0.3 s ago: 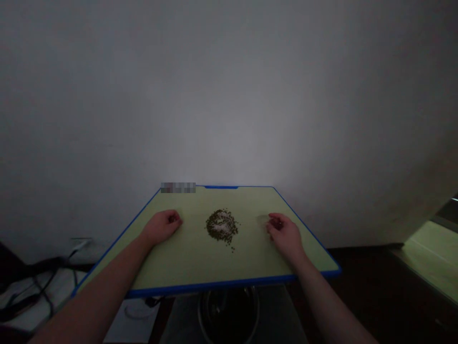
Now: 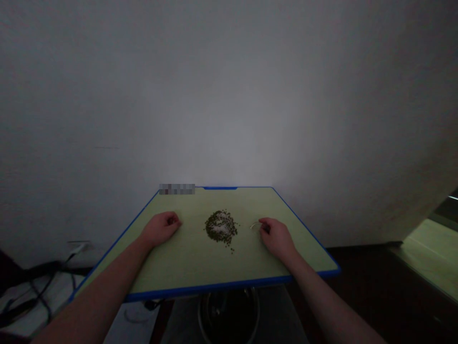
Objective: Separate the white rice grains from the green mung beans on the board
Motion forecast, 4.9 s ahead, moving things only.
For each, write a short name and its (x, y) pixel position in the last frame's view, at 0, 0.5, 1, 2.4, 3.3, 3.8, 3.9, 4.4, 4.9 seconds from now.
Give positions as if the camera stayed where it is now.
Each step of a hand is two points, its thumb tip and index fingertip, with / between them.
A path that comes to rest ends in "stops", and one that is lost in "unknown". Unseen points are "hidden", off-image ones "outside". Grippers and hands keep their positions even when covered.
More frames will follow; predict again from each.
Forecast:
clear plastic protractor: (258, 229) (249, 230) (281, 217) (269, 219) (247, 233) (247, 235) (248, 238) (245, 235) (244, 238)
right hand: (263, 229)/(258, 221) (255, 231)/(249, 222) (284, 217)/(283, 210) (274, 215)/(271, 207) (255, 229)/(246, 225) (256, 233)/(247, 229) (257, 236)/(247, 232) (254, 234)/(244, 229) (253, 236)/(243, 233)

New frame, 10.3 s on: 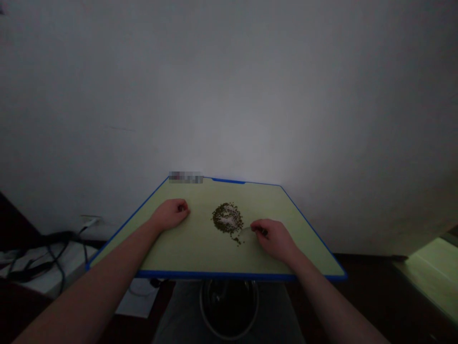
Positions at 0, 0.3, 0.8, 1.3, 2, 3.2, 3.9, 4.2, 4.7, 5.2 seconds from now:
clear plastic protractor: (250, 234) (248, 235) (248, 236) (248, 238) (248, 237) (255, 238) (247, 248) (245, 247) (227, 244) (247, 247)
small batch of green mung beans: (238, 241) (238, 241) (238, 241) (238, 241) (238, 241) (238, 241) (234, 254) (233, 254) (233, 254) (234, 268)
right hand: (259, 232)/(249, 228) (259, 234)/(248, 230) (258, 235)/(248, 231) (258, 238)/(248, 234) (257, 236)/(247, 233) (263, 240)/(255, 231) (259, 249)/(250, 241) (258, 248)/(249, 238) (238, 239)/(226, 235) (258, 248)/(247, 239)

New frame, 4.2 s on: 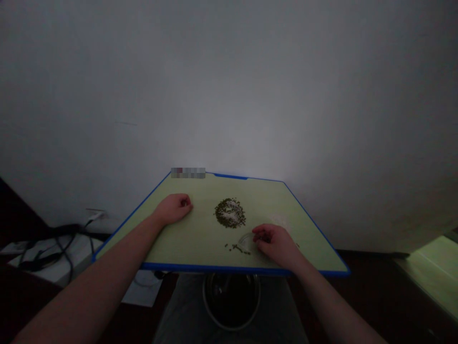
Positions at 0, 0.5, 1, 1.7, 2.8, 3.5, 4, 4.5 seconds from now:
clear plastic protractor: (248, 242) (230, 239) (251, 242) (228, 241) (235, 254) (238, 256) (251, 236) (263, 231)
small batch of green mung beans: (237, 248) (237, 248) (238, 263) (238, 263) (237, 266) hidden hidden hidden
right hand: (261, 243)/(252, 233) (241, 234)/(229, 229) (261, 243)/(250, 234) (241, 240)/(230, 231) (248, 248)/(233, 241) (248, 251)/(235, 244) (262, 240)/(255, 227) (270, 231)/(266, 225)

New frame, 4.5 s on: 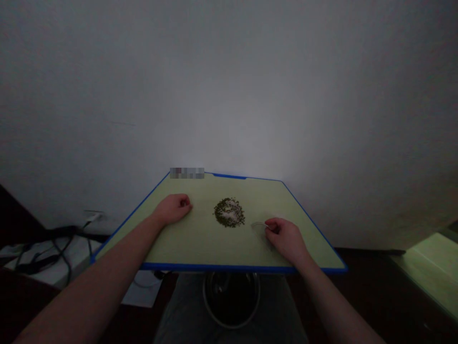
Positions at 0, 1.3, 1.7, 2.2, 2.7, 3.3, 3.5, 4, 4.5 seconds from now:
clear plastic protractor: (262, 230) (257, 232) (264, 230) (260, 225) (255, 227) (262, 223) (258, 229) (264, 222) (255, 224)
right hand: (269, 230)/(265, 225) (265, 232)/(261, 227) (271, 230)/(267, 225) (266, 222)/(261, 218) (263, 227)/(256, 221) (268, 222)/(262, 216) (266, 224)/(259, 219) (271, 222)/(265, 215) (263, 224)/(256, 217)

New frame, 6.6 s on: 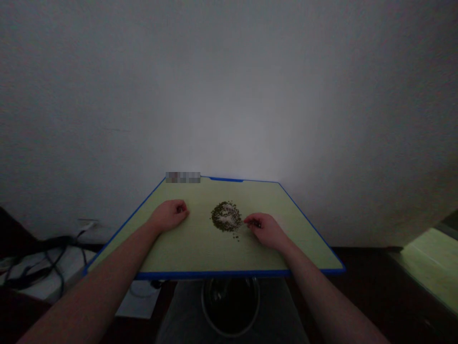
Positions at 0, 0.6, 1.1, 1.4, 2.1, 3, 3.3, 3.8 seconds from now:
clear plastic protractor: (244, 228) (235, 237) (238, 260) (240, 262) (266, 221) (258, 220) (253, 222) (260, 221)
small batch of green mung beans: (236, 238) (234, 245) (232, 270) hidden hidden hidden hidden hidden
right hand: (252, 226)/(244, 223) (243, 232)/(233, 230) (247, 254)/(235, 253) (248, 257)/(238, 256) (271, 221)/(268, 212) (262, 219)/(259, 211) (258, 222)/(254, 214) (266, 221)/(262, 213)

